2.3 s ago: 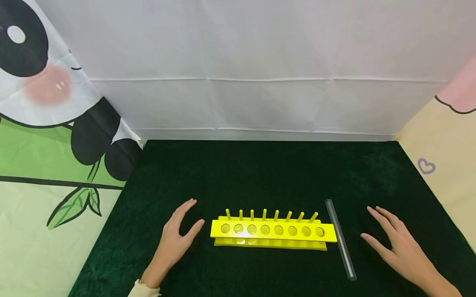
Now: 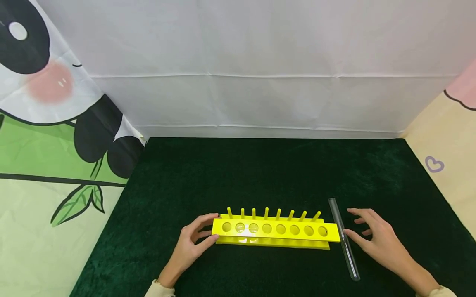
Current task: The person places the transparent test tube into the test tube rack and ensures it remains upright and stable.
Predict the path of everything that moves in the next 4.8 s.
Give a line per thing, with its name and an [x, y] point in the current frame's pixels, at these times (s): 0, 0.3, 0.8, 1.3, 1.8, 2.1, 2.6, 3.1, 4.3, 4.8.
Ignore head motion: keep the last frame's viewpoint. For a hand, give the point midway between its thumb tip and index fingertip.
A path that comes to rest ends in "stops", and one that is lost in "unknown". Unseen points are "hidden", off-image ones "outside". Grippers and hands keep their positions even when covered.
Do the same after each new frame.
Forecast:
right hand: [338, 221] [335, 221] [332, 220] [330, 218] [329, 217] [329, 216] [330, 216] [331, 214] stops

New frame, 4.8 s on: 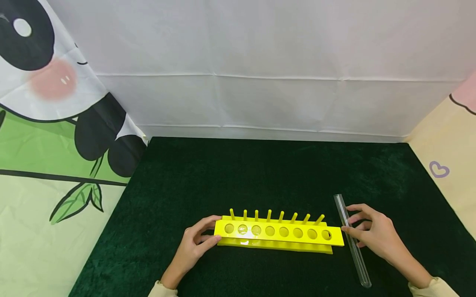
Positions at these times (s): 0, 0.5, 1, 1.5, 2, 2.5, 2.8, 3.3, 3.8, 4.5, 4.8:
transparent test tube: [353, 241] [353, 240] [354, 239] [355, 240] [356, 240] [358, 238] [356, 236] [357, 233] [361, 229] [365, 224] [367, 223]

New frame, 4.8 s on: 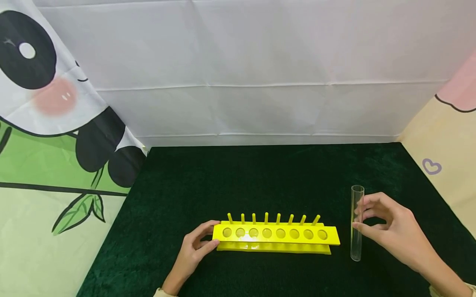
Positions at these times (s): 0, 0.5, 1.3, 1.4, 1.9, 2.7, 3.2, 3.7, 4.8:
transparent test tube: [357, 224] [358, 223] [363, 220] [363, 220] [366, 221] [363, 215] [360, 214] [352, 211] [340, 213]
right hand: [347, 214] [349, 215] [354, 215] [355, 216] [358, 216] [356, 214] [353, 213] [345, 210] [334, 212]

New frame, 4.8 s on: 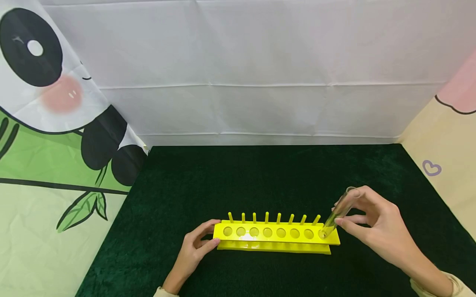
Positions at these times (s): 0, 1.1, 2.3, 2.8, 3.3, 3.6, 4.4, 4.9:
transparent test tube: [338, 212] [336, 212] [335, 216] [335, 216] [336, 217] [335, 218] [333, 221] [331, 221]
right hand: [332, 212] [330, 212] [328, 216] [327, 215] [328, 216] [328, 216] [325, 219] [323, 220]

